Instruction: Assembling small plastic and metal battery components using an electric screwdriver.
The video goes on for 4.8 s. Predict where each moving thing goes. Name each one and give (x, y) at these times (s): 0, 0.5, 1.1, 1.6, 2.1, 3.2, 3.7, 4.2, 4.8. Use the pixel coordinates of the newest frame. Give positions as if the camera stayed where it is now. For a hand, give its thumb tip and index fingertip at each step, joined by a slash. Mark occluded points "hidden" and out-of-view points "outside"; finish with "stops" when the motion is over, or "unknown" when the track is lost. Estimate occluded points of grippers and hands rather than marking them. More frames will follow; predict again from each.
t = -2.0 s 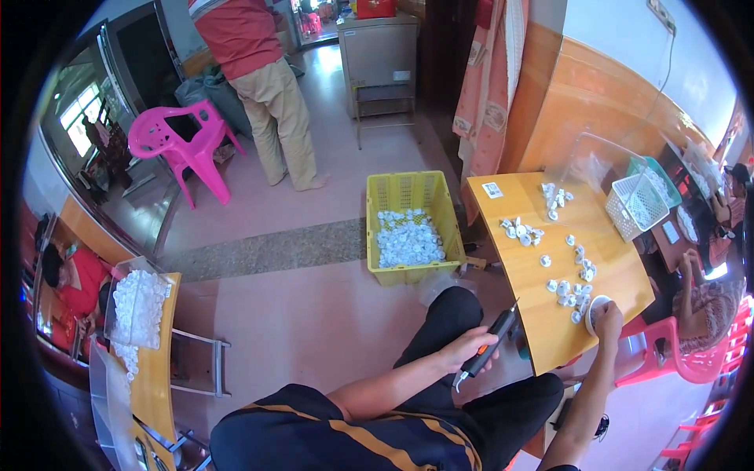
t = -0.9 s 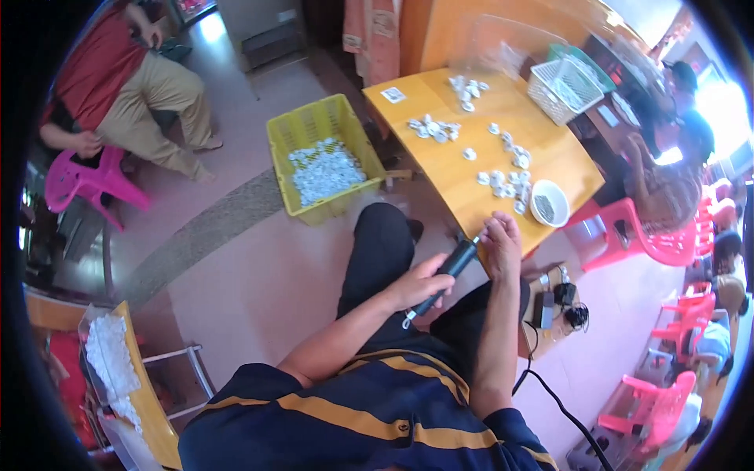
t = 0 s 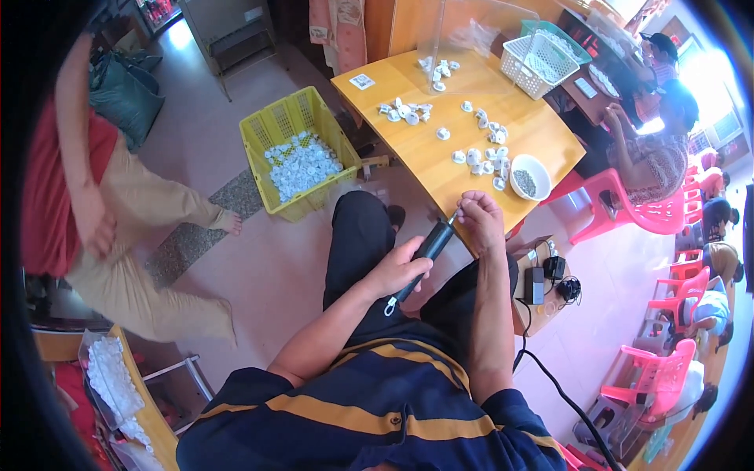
black electric screwdriver: (425, 256) (423, 258) (425, 255) (413, 241) (416, 242) (425, 254) stops
small white plastic battery component: (458, 157) (458, 157) (458, 157) (457, 157) (471, 151) (474, 196) (463, 201) stops
left hand: (430, 261)/(434, 255) (425, 258)/(434, 255) (429, 261)/(431, 252) (419, 245)/(419, 242) (423, 246)/(422, 244) (431, 260)/(433, 251) stops
right hand: (465, 201)/(464, 195) (469, 200)/(468, 194) (464, 199)/(462, 192) (459, 161)/(459, 149) (473, 162)/(473, 155) (472, 194)/(471, 187) (462, 198)/(459, 192) stops

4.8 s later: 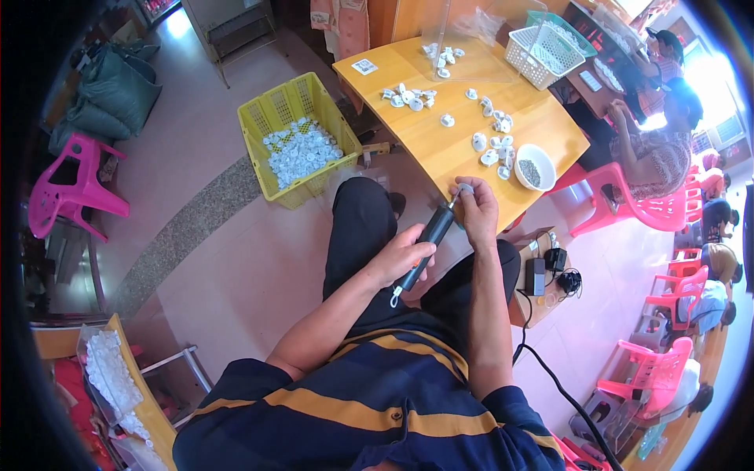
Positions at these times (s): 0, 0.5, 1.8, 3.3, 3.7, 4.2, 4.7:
black electric screwdriver: (428, 244) (423, 243) (423, 243) (403, 223) (405, 223) (415, 232) (413, 231)
small white plastic battery component: (465, 190) (464, 190) (461, 191) (434, 140) (429, 113) stops
left hand: (433, 246)/(433, 244) (424, 237)/(430, 242) (423, 233)/(431, 240) (408, 219)/(415, 213) (409, 221)/(415, 219) (421, 230)/(424, 228) (419, 229)/(423, 226)
right hand: (464, 186)/(459, 180) (461, 187)/(456, 184) (458, 187)/(453, 184) (437, 144)/(440, 135) (462, 129)/(464, 117) (523, 170)/(525, 170) (528, 162)/(531, 163)

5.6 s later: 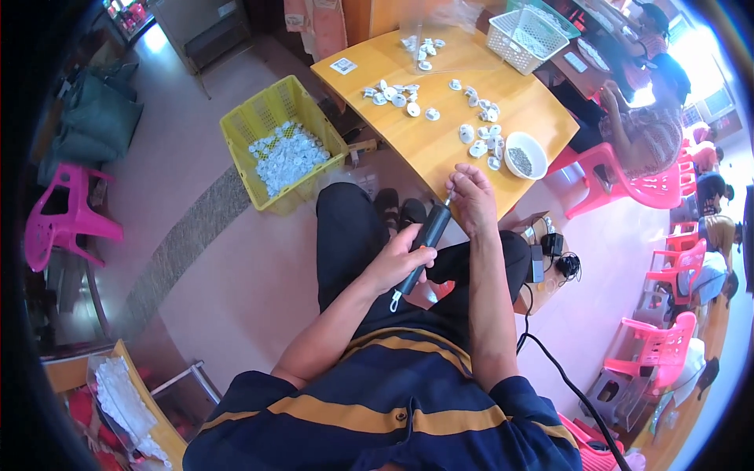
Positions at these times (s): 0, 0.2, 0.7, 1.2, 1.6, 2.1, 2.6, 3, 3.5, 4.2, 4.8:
black electric screwdriver: (424, 245) (425, 245) (420, 239) (426, 237) (406, 223) (404, 225) (426, 238) (419, 233) (400, 223) (408, 229) (419, 235)
small white plastic battery component: (432, 114) (432, 114) (432, 114) (432, 114) (432, 114) (436, 117) (473, 176) (461, 171) (421, 105) stops
small white plastic battery component: (467, 133) (467, 133) (467, 133) (467, 133) (467, 133) (467, 133) (467, 133) (467, 133) (466, 133) (465, 132) (467, 175)
left hand: (434, 251)/(437, 237) (435, 251)/(436, 237) (429, 246)/(430, 232) (437, 251)/(431, 226) (417, 234)/(412, 218) (415, 232)/(411, 217) (432, 249)/(434, 228) (425, 239)/(428, 221) (408, 225)/(411, 211) (416, 232)/(418, 216) (426, 242)/(428, 225)
right hand: (457, 174)/(457, 167) (458, 177)/(459, 170) (454, 175)/(453, 169) (455, 178)/(453, 169) (445, 133)/(453, 122) (438, 124)/(441, 109) (472, 176)/(472, 166) (456, 171)/(457, 161) (449, 127)/(454, 113) (466, 140)/(469, 134) (466, 176)/(466, 163)

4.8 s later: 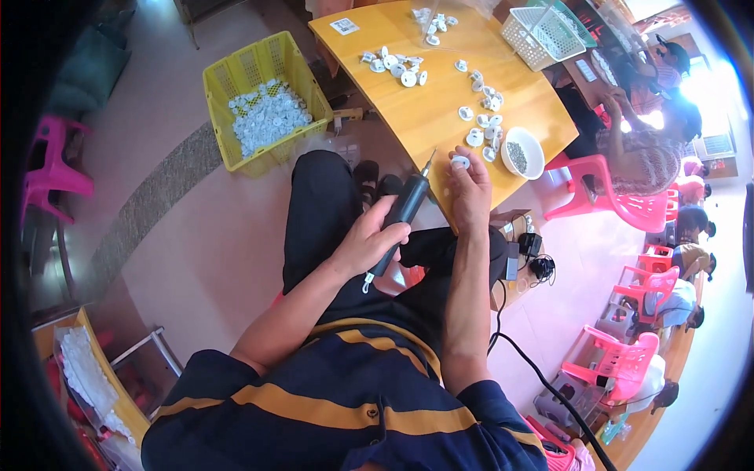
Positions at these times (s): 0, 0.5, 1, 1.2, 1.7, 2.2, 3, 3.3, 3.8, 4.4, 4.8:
small white plastic battery component: (461, 162) (458, 161) (450, 161) (446, 162) (446, 164) (446, 165) (445, 164) (444, 166) (443, 168) (442, 168) (452, 172)
right hand: (457, 163)/(459, 149) (454, 162)/(459, 148) (448, 161)/(452, 148) (445, 162)/(446, 151) (444, 163)/(443, 152) (443, 165)/(443, 154) (442, 165)/(442, 154) (441, 166)/(443, 154) (440, 168)/(440, 156) (434, 166)/(433, 156) (430, 168)/(430, 157)

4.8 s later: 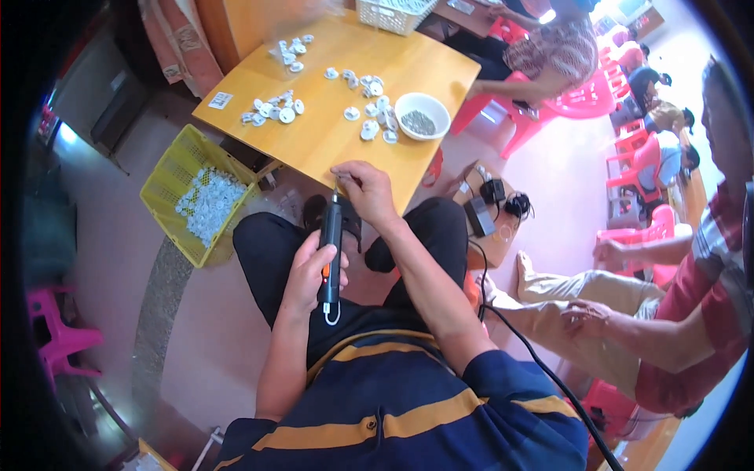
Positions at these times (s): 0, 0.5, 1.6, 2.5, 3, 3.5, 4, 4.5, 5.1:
black electric screwdriver: (331, 253) (327, 250) (323, 252) (333, 249) (326, 245) (332, 236) (337, 235) (339, 218) (339, 245)
left hand: (333, 247)/(338, 238) (329, 246)/(336, 237) (325, 244)/(333, 236) (335, 250)/(343, 229) (330, 249)/(336, 225) (336, 246)/(339, 217) (345, 254)/(346, 227) (347, 239)/(344, 212) (344, 260)/(348, 234)
right hand: (343, 179)/(337, 170) (338, 179)/(332, 170) (334, 179)/(329, 169) (339, 170)/(337, 166) (335, 171)/(335, 164) (330, 181)/(331, 173) (336, 187)/(337, 181) (363, 184)/(361, 181) (338, 181)/(335, 173)

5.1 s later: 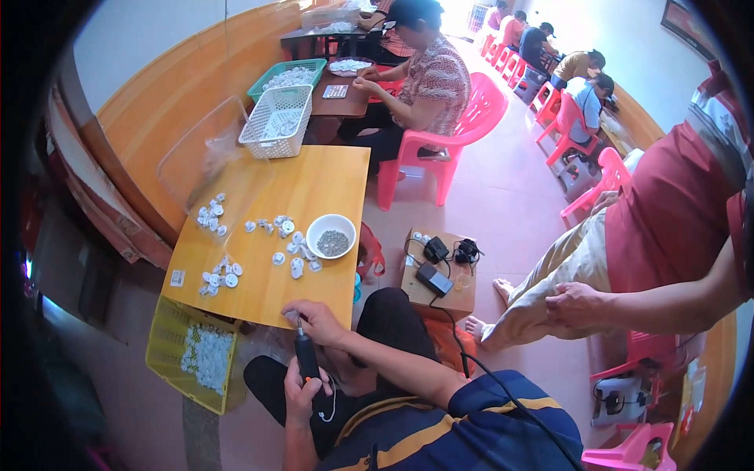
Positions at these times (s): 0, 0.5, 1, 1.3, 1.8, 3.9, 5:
black electric screwdriver: (310, 370) (349, 361) (418, 352) (413, 350) (406, 352) (356, 363) (339, 366)
left hand: (317, 380)/(314, 358) (360, 381)/(357, 349) (418, 374)/(423, 337) (413, 372)/(416, 339) (407, 372)/(411, 341) (369, 380)/(366, 353) (349, 385)/(346, 359)
right hand: (291, 316)/(286, 311) (288, 320)/(282, 314) (289, 328)/(283, 322) (290, 332)/(284, 325) (290, 328)/(284, 321) (286, 322)/(282, 315) (283, 322)/(278, 316)

